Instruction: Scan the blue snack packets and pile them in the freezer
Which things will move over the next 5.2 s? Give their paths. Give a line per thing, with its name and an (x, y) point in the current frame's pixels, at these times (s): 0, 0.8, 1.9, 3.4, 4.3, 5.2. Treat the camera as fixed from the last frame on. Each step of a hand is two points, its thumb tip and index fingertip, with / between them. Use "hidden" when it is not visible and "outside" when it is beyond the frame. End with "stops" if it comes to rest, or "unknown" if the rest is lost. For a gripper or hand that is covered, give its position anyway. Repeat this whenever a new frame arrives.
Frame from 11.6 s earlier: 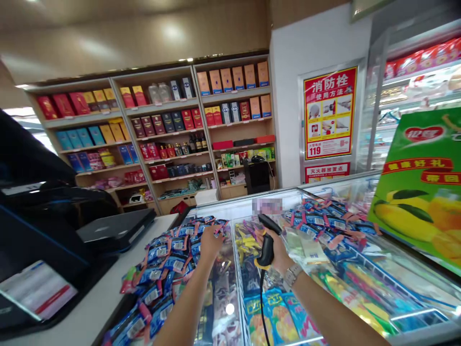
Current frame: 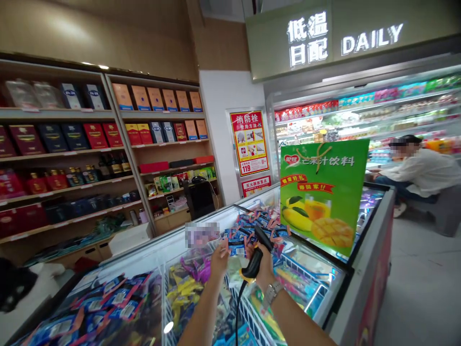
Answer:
black and yellow barcode scanner: (258, 254) (243, 260) (187, 321) hidden (241, 267) (185, 319)
blue snack packet: hidden hidden (166, 312) (197, 292) hidden hidden
left hand: (234, 249)/(232, 248) (210, 260)/(211, 257) (162, 318)/(168, 309) (195, 287)/(188, 299) (200, 259)/(202, 252) (153, 318)/(147, 317)
right hand: (256, 242)/(255, 245) (238, 250)/(240, 252) (180, 298)/(184, 303) unknown

